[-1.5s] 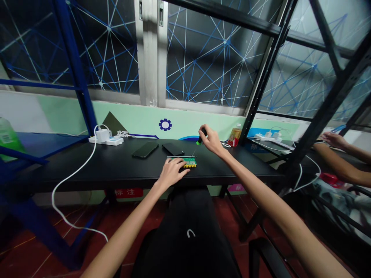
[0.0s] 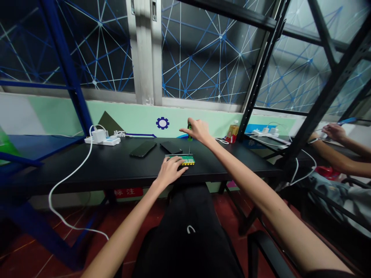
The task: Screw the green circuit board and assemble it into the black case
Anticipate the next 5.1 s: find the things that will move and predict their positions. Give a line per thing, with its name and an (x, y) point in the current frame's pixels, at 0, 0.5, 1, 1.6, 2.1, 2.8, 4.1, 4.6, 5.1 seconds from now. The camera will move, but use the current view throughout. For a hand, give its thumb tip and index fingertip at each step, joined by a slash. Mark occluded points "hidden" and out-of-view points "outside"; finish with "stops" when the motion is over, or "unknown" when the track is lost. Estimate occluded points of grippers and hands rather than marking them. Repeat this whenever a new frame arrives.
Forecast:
right hand: (181, 129)/(188, 126) (183, 127)/(189, 126) (182, 126)/(188, 125) (191, 123)/(195, 124) (190, 126)/(191, 125) (189, 127)/(188, 125) (187, 125)/(189, 124) (189, 128)/(189, 125) (191, 127)/(191, 122)

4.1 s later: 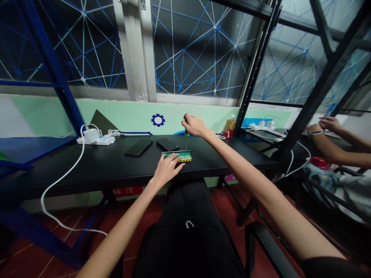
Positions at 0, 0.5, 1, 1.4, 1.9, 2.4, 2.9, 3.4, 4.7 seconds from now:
green and black screwdriver: (187, 133) (188, 133) (190, 133) (189, 133) (189, 134) (190, 134) (189, 134) (195, 129) (196, 136)
left hand: (184, 163)/(183, 159) (184, 163)/(184, 159) (184, 163)/(183, 159) (184, 163)/(183, 159) (184, 163)/(183, 158) (184, 163)/(183, 158) (184, 163)/(183, 158) (184, 163)/(183, 159) (176, 155)/(174, 151)
right hand: (182, 121)/(184, 120) (185, 124)/(185, 121) (187, 123)/(186, 117) (188, 126)/(186, 119) (186, 128)/(184, 123) (187, 129)/(188, 124) (188, 129)/(188, 123) (192, 119)/(197, 117) (200, 123)/(205, 128)

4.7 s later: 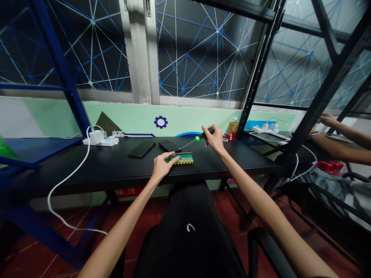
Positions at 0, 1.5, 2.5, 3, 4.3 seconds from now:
green and black screwdriver: (198, 138) (196, 141) (193, 142) (193, 142) (184, 138)
left hand: (178, 157)/(176, 153) (173, 155)/(174, 155) (173, 155)/(173, 153) (174, 155)/(173, 153) (166, 156)/(167, 148)
right hand: (202, 126)/(207, 130) (201, 129)/(205, 134) (199, 130)/(203, 135) (198, 131)/(202, 135) (183, 127)/(189, 128)

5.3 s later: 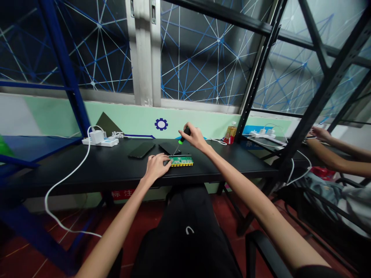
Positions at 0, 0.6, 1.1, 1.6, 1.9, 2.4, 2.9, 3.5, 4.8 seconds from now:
green and black screwdriver: (181, 141) (175, 140) stops
right hand: (179, 132)/(184, 132) (173, 130)/(172, 128) (171, 128)/(170, 125) (172, 132)/(171, 128) (167, 129)/(171, 125) (165, 127)/(168, 127) (166, 131)/(172, 130) (169, 127)/(174, 125) (171, 127)/(173, 128)

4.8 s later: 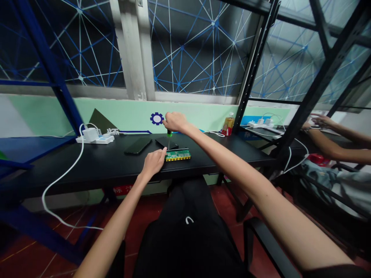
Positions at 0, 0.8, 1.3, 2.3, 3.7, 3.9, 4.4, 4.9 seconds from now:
left hand: (166, 150)/(167, 157) (166, 151)/(168, 157) (166, 151)/(168, 157) (175, 162)/(168, 157) (173, 159)/(168, 157) stops
right hand: (165, 121)/(168, 122) (151, 118)/(161, 121) (160, 120)/(164, 119) (170, 121)/(171, 120) (171, 127)/(171, 122) (169, 126)/(173, 122) (167, 125)/(171, 120) (166, 131)/(165, 122)

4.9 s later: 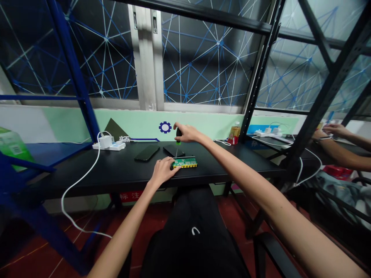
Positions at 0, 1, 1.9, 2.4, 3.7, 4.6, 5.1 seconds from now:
green and black screwdriver: (179, 141) (177, 142) (180, 141) (212, 139) (215, 149) (228, 151) (228, 151)
green circuit board with yellow ports on black base: (184, 162) (184, 162) (185, 162) (185, 161) (187, 145) (250, 134) (229, 140)
black metal case cover: (174, 151) (174, 151) (174, 151) (174, 151) (174, 151) (176, 152) (165, 149)
left hand: (180, 166)/(176, 164) (180, 166)/(177, 164) (180, 164)/(177, 163) (180, 167)/(178, 152) (179, 145)/(179, 145) (183, 146)/(173, 148) (166, 139)/(172, 143)
right hand: (175, 139)/(174, 130) (173, 138)/(175, 130) (174, 136)/(178, 130) (211, 140)/(212, 139) (207, 152)/(209, 150) (250, 136)/(249, 142) (233, 141)/(232, 149)

